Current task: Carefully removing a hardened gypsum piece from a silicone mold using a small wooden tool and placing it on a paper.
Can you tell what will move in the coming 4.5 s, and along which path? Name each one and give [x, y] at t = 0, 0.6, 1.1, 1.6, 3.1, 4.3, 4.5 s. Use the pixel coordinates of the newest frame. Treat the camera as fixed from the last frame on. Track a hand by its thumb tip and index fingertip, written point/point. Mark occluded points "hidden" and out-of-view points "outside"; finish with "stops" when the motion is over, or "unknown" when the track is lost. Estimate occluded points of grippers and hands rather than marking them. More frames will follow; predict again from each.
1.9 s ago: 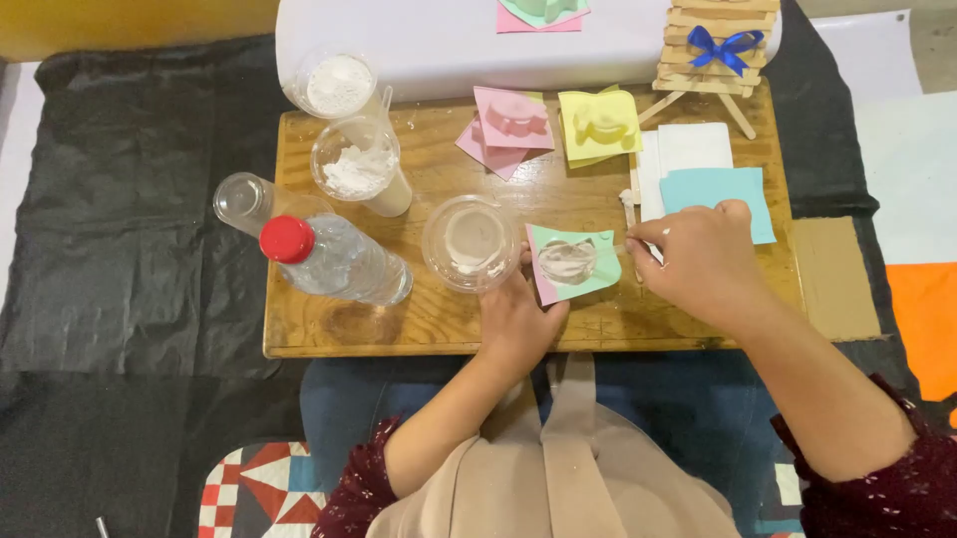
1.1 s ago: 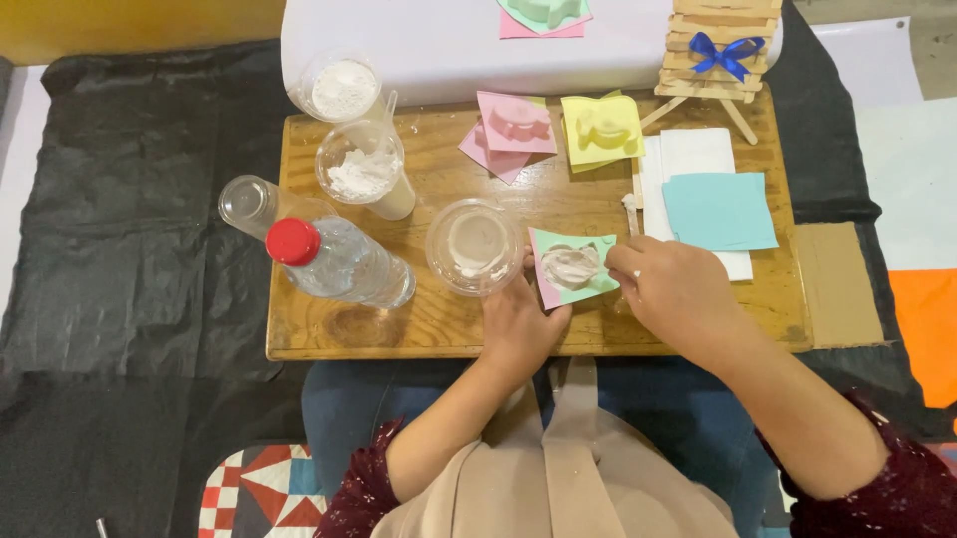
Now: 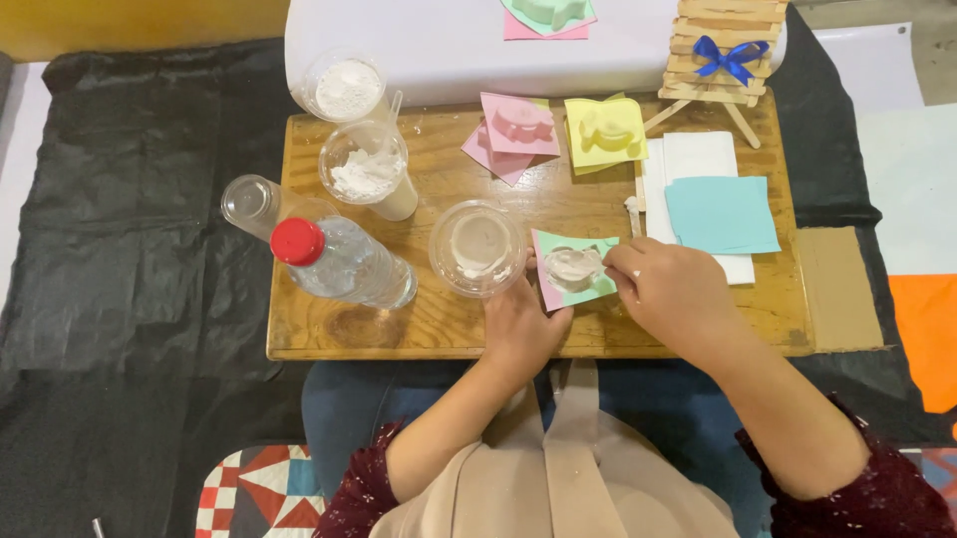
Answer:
clear plastic spoon: [589, 266] [599, 262] [590, 265] [601, 269] [602, 252] [615, 291] [613, 281]
left hand: [567, 303]/[531, 254] [566, 301]/[532, 256] [566, 304]/[532, 257] [568, 302]/[530, 250] [556, 292]/[540, 248] [583, 317]/[554, 262] [580, 318]/[553, 263]
right hand: [612, 270]/[613, 268] [622, 268]/[628, 272] [617, 271]/[615, 269] [628, 272]/[618, 266] [642, 238]/[622, 238] [656, 326]/[641, 312] [649, 315]/[637, 299]

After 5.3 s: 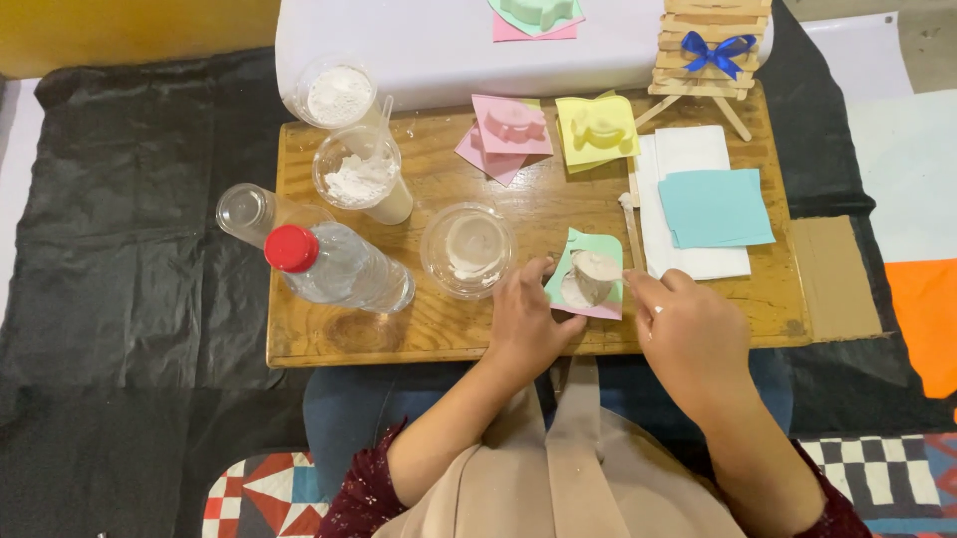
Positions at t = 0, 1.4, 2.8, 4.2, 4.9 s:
right hand: [648, 306]/[635, 298] [650, 303]/[637, 291] [630, 313]/[626, 299] [651, 268]/[625, 268] [648, 252]/[629, 257]

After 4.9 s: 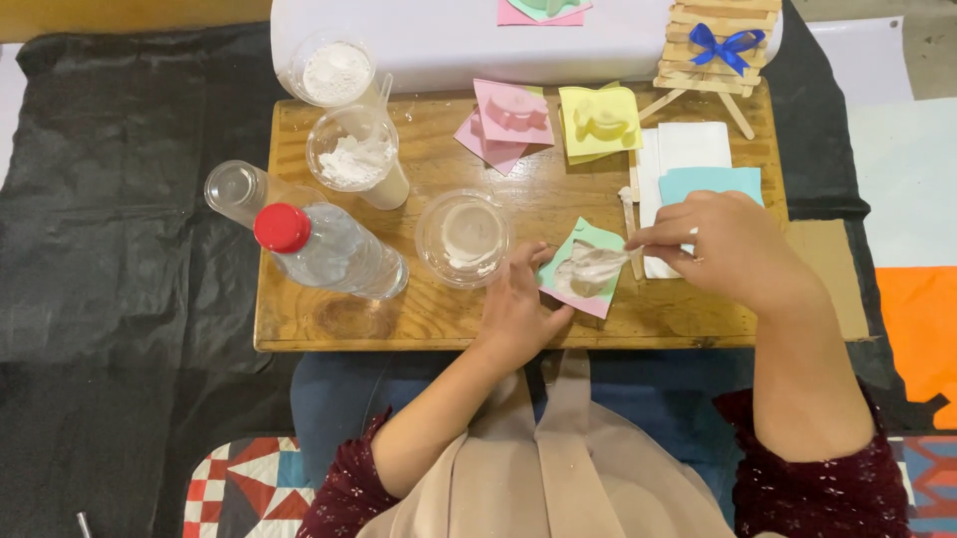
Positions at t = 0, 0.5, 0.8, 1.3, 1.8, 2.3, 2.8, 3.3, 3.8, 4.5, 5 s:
green silicone shell mold: [583, 269] [583, 270] [582, 271] [571, 284] [570, 270] [595, 295] [588, 275] [588, 277] [613, 243] [578, 114] outside
clear plastic spoon: [610, 260] [617, 255] [562, 217] [508, 193] [516, 207] stops
blue paper square: [715, 184] [715, 184] [715, 184] [715, 184] [715, 184] [715, 184] [735, 207] [792, 200] [609, 301] [590, 309] [539, 38]
left hand: [575, 304]/[544, 251] [572, 304]/[545, 255] [572, 302]/[547, 255] [567, 310]/[537, 253] [571, 310]/[539, 254] [600, 336]/[555, 249] [587, 313]/[536, 255] [590, 314]/[539, 253] [605, 330]/[556, 263] [597, 335]/[575, 290] [532, 310]/[547, 288]
right hand: [649, 246]/[629, 251] [653, 233]/[631, 242] [629, 214]/[593, 204] [524, 203]/[524, 190] [635, 290]/[633, 261] [658, 286]/[629, 262] [672, 236]/[708, 208] [793, 238]/[788, 215] [616, 332]/[599, 317] [611, 328]/[598, 311] outside

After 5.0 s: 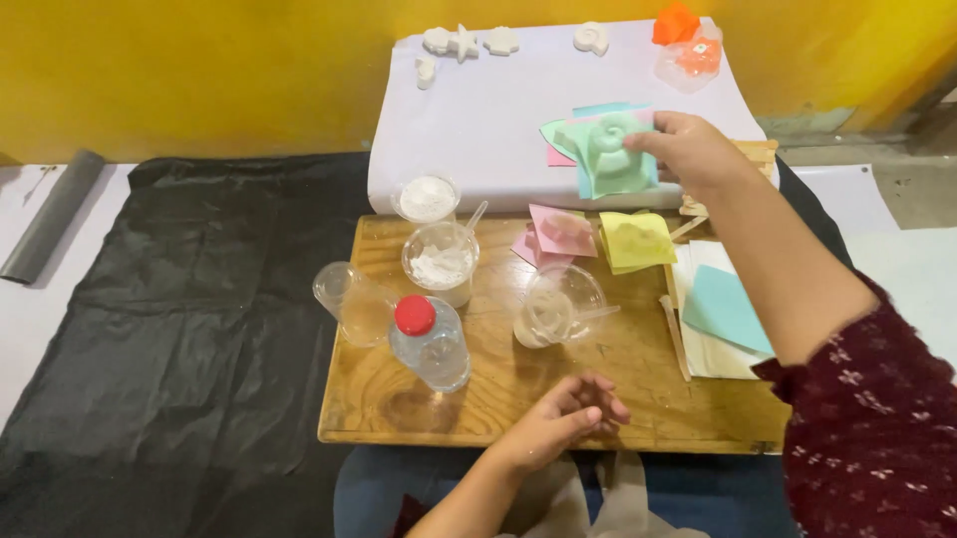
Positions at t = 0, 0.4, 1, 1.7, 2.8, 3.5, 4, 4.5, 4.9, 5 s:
green silicone shell mold: [615, 151] [522, 149] [510, 147] [508, 157] stops
blue paper square: [616, 187] [502, 166] [486, 151] [489, 170] stops
green silicone fish mold: [559, 136] [559, 136] [559, 136] [588, 135] [600, 128] [710, 332] [626, 438] [600, 394] [580, 397] [580, 396]
stained pink paper square: [558, 157] [558, 157] [558, 157] [586, 156] [595, 156] [690, 372] [645, 414] [659, 434] [667, 453] [667, 453]
left hand: [598, 411]/[609, 391] [602, 404]/[614, 385] [602, 413]/[615, 394] [603, 414]/[616, 396] [608, 418]/[617, 398] [607, 421]/[610, 399] [603, 394]/[620, 389] [633, 425]/[606, 383] [643, 469]/[617, 388] [640, 473]/[615, 391]
right hand: [627, 139]/[619, 135] [526, 137]/[536, 141] [512, 131]/[526, 112] [588, 131]/[636, 138] [594, 137]/[609, 123] [709, 360]/[730, 318] [652, 421]/[645, 414] [654, 452]/[656, 435] [655, 482]/[655, 460] [661, 485]/[659, 463]

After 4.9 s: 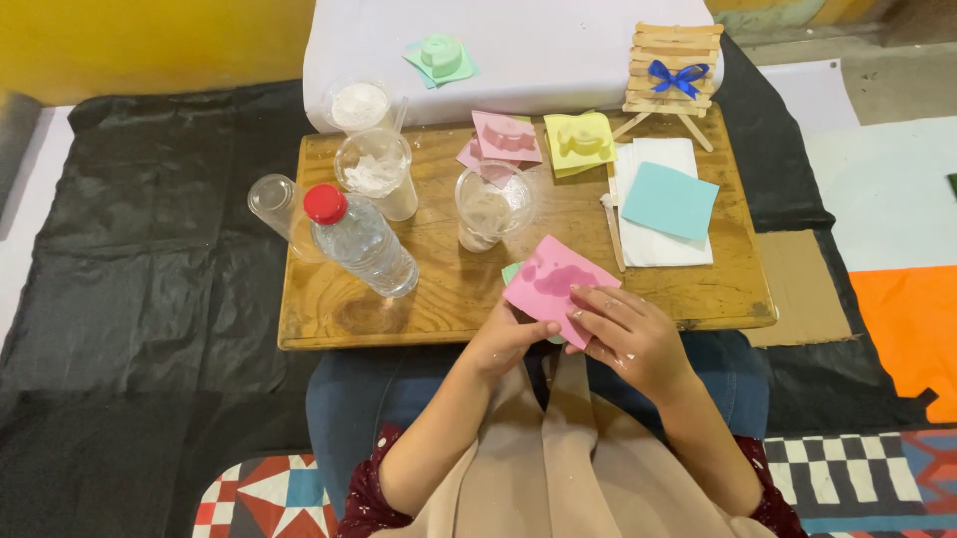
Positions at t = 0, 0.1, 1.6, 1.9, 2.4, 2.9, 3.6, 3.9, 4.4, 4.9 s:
clear plastic spoon: [507, 214] [507, 214] [507, 214] [507, 214] [507, 214] [507, 214] [476, 196] [467, 201] [467, 204] [460, 211]
clear plastic mixing cup: [490, 206] [490, 206] [490, 206] [490, 206] [490, 206] [471, 201] [464, 184] [451, 190] [450, 192] [442, 197]
green silicone fish mold: [514, 276] [515, 276] [549, 294] [549, 290] [587, 282] [634, 276] [609, 277] [605, 280] stops
stained pink paper square: [561, 288] [561, 288] [595, 249] [559, 254] stops
left hand: [569, 330]/[550, 268] [568, 335]/[549, 272] [539, 310]/[519, 264] [539, 307]/[521, 251] [536, 315]/[517, 244] [484, 243]/[436, 215] [481, 227]/[427, 197] [478, 227]/[424, 207] [480, 234]/[422, 206] [466, 235]/[410, 212]
right hand: [569, 329]/[569, 311] [574, 331]/[572, 314] [620, 275]/[636, 244] [604, 272]/[589, 260] [633, 258]/[632, 257] [680, 264]/[676, 265] [657, 261]/[654, 263] [651, 264]/[648, 264] stops

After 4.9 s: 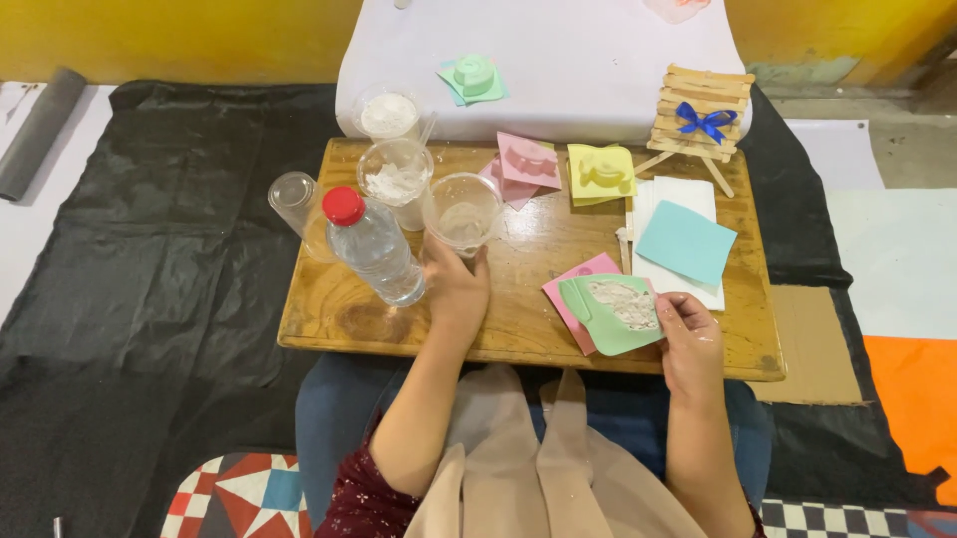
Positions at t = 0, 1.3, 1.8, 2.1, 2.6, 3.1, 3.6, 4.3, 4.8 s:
clear plastic mixing cup: [462, 214] [441, 215] stops
green silicone fish mold: [613, 311] [613, 311] [564, 254] [538, 250] [535, 248] [537, 252] [552, 266] [545, 258] [532, 268]
stained pink paper square: [573, 288] [573, 288] [573, 288] [573, 288] [586, 289] [576, 238] [559, 220] stops
left hand: [482, 254]/[429, 224] [512, 283]/[489, 246] [531, 236]/[557, 235] [497, 229]/[534, 232] [500, 255]/[525, 237] [510, 260]/[523, 236] [523, 248]/[527, 233] [519, 238]/[532, 230] [523, 235]/[528, 237]
right hand: [661, 299]/[661, 303] [659, 298]/[659, 302] [613, 245]/[605, 249] [652, 269]/[645, 266] [635, 313]/[648, 312] [608, 269]/[610, 268] [588, 249]/[587, 248] [582, 250]/[581, 249] [564, 264]/[564, 269]

